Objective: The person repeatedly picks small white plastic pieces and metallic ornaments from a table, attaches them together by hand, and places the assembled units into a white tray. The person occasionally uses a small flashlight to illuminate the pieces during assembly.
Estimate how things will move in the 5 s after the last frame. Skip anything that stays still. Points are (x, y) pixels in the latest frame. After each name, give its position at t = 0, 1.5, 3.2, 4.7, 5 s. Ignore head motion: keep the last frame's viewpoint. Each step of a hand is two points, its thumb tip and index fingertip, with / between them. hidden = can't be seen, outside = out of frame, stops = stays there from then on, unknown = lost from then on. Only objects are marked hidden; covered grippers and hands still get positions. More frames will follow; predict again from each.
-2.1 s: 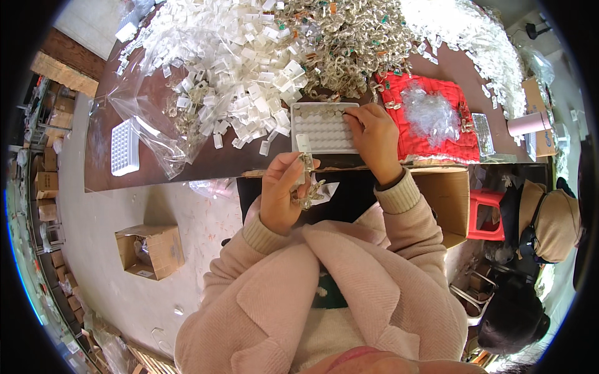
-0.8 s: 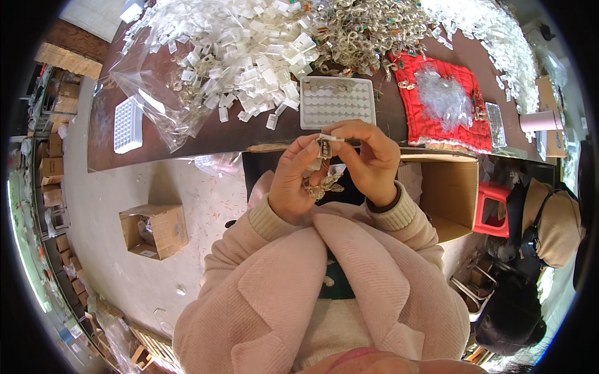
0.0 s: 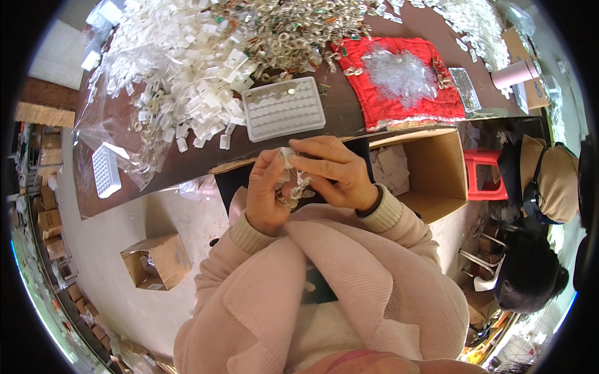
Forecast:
metal ornament with white tag: (294, 180) (308, 170) (293, 176) (296, 185) (296, 184)
left hand: (278, 157)/(284, 154) (300, 154)/(306, 151) (285, 160)/(288, 152) (289, 163)/(288, 157) (288, 167)/(287, 160)
right hand: (315, 163)/(303, 152) (391, 86)/(391, 84) (404, 82)/(404, 75) (313, 171)/(293, 155) (310, 175)/(292, 158)

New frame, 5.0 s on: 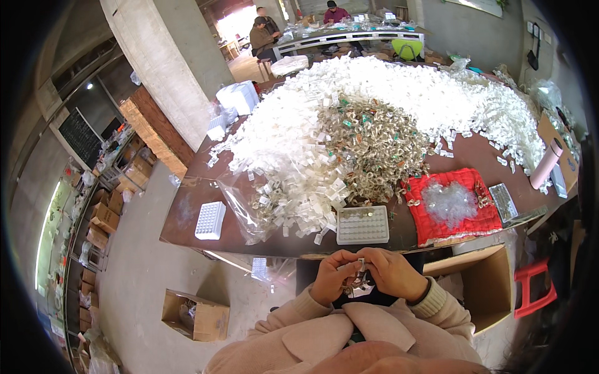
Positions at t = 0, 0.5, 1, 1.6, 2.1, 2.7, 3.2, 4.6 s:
left hand: (357, 263)/(358, 259) (354, 264)/(357, 258) (352, 260)/(353, 254) (357, 261)/(358, 257) (352, 252)/(357, 249) (323, 228)/(315, 223) (319, 237)/(312, 238) (345, 240)/(346, 235)
right hand: (371, 270)/(362, 254) (368, 264)/(368, 259) (365, 261)/(365, 258) (369, 261)/(370, 257) (377, 254)/(378, 245) (376, 258)/(375, 251) (367, 258)/(368, 251) (397, 177)/(394, 172)

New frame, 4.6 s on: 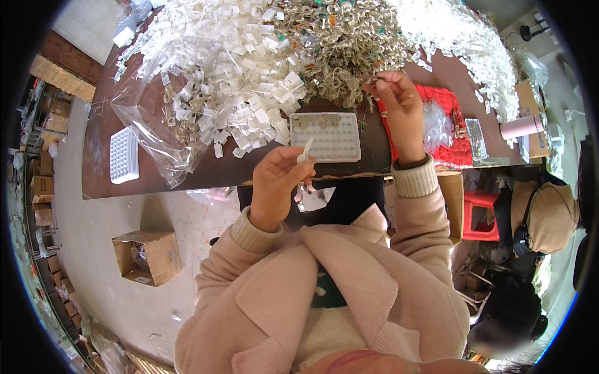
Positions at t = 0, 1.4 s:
small white plastic tag: (306, 151) (376, 107)
metal ornament: (373, 85) (418, 142)
left hand: (305, 162)/(304, 153) (379, 116)/(371, 107)
right hand: (378, 82)/(375, 74) (420, 140)/(427, 132)

